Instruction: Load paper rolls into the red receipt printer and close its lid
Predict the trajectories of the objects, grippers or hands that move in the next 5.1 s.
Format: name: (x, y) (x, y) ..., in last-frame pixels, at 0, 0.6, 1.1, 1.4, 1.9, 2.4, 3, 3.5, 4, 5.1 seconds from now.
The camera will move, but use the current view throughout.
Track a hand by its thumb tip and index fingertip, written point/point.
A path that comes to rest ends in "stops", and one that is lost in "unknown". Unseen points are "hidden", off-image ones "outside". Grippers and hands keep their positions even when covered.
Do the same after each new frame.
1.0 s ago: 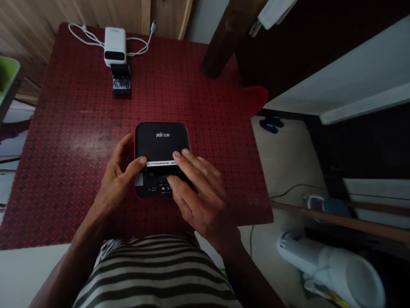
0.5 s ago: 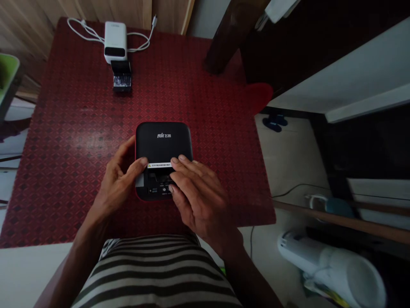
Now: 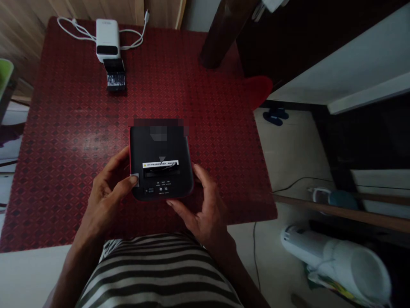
black paper roll with white end: (157, 157) (157, 157) (157, 157) (153, 155) (153, 151) (151, 148) (252, 121) (197, 134) stops
black paper roll with white end: hidden hidden (193, 175) (193, 175) (193, 175) (193, 175) (193, 175) (193, 175) (193, 175) (157, 158)
left hand: (137, 174)/(133, 149) (140, 171)/(133, 147) (124, 159)/(127, 143) (124, 117)/(135, 126) (126, 120)/(138, 132) (125, 121)/(135, 135) (128, 122)/(132, 140) (131, 121)/(133, 138) (130, 120)/(132, 140) (129, 124)/(133, 140)
right hand: (169, 198)/(196, 163) (168, 196)/(199, 159) (185, 183)/(186, 157) (155, 149)/(148, 152) (154, 143)/(144, 139) (155, 146)/(146, 139) (233, 130)/(248, 109) (192, 138)/(195, 128) (201, 177)/(196, 165) (170, 161)/(155, 160)

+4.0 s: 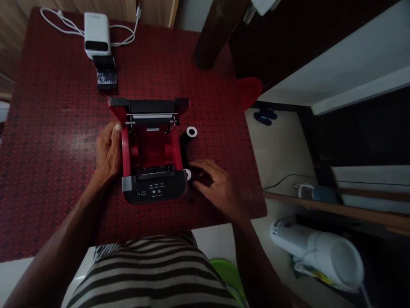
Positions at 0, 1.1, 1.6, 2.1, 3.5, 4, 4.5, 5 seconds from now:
black paper roll with white end: (187, 176) (149, 161) (150, 156) (146, 159) hidden hidden hidden hidden
right hand: (195, 178)/(190, 166) (163, 163)/(148, 162) (156, 151)/(147, 158) (151, 172)/(148, 182) (164, 189)/(151, 179) (163, 198)/(182, 168) (164, 194)/(178, 171) (169, 198)/(183, 168)

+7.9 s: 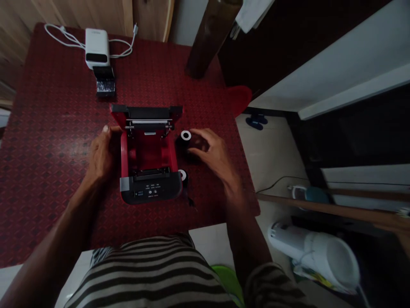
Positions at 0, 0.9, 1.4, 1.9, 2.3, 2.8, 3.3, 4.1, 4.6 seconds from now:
black paper roll with white end: (184, 139) (148, 158) (148, 158) (148, 161) stops
left hand: (107, 126)/(129, 131) (113, 122)/(130, 137) (111, 121)/(129, 137) (81, 94)/(120, 114) (128, 156)/(118, 132) (130, 165)/(125, 143) (127, 177)/(122, 153) (129, 176)/(125, 152) (114, 158)/(121, 148)
right hand: (189, 147)/(186, 134) (153, 156)/(146, 161) (157, 156)/(136, 161) (157, 163)/(148, 175) (163, 187)/(148, 184) (160, 184)/(149, 182) (167, 195)/(181, 163) (159, 198)/(188, 163) (168, 161)/(152, 158)

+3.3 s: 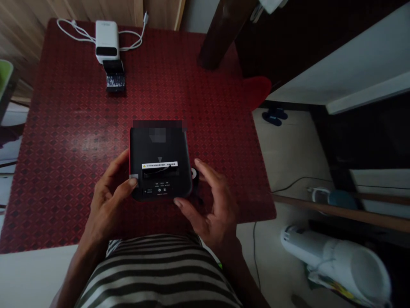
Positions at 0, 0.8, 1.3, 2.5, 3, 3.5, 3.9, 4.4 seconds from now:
black paper roll with white end: (158, 158) (158, 158) (158, 158) (217, 124) (198, 135) stops
black paper roll with white end: (193, 175) (193, 175) (193, 175) (193, 175) (193, 175) (192, 175) (175, 179) (155, 156)
left hand: (136, 174)/(131, 150) (139, 173)/(135, 149) (123, 154)/(131, 145) (128, 129)/(138, 143) unknown
right hand: (176, 195)/(193, 162) (167, 196)/(199, 162) (178, 159)/(162, 156) (216, 127)/(225, 121) (195, 144)/(204, 131) (192, 178)/(185, 169) (188, 180)/(170, 169) (158, 151)/(155, 159)

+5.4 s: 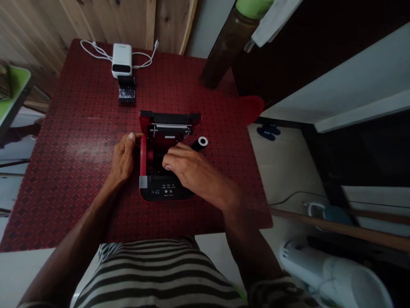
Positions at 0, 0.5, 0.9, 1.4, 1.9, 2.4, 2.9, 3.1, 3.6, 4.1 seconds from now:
right hand: (166, 162)/(166, 176) (176, 172)/(166, 186) (173, 192)/(163, 193) (177, 188)/(167, 185) (185, 191)/(182, 174) (174, 196)/(188, 172) (175, 195)/(187, 173) (174, 196)/(186, 173) (178, 161)/(161, 159) (161, 157)/(156, 158)

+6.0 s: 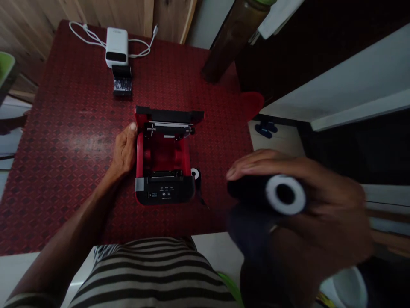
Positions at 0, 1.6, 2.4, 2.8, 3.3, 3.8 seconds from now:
black paper roll with white end: (268, 192) (162, 162) hidden hidden hidden hidden
right hand: (232, 187)/(230, 165) (171, 177)/(160, 183) (173, 189)/(162, 184) (178, 200)/(198, 169) (172, 200)/(205, 169) (171, 200)/(205, 168)

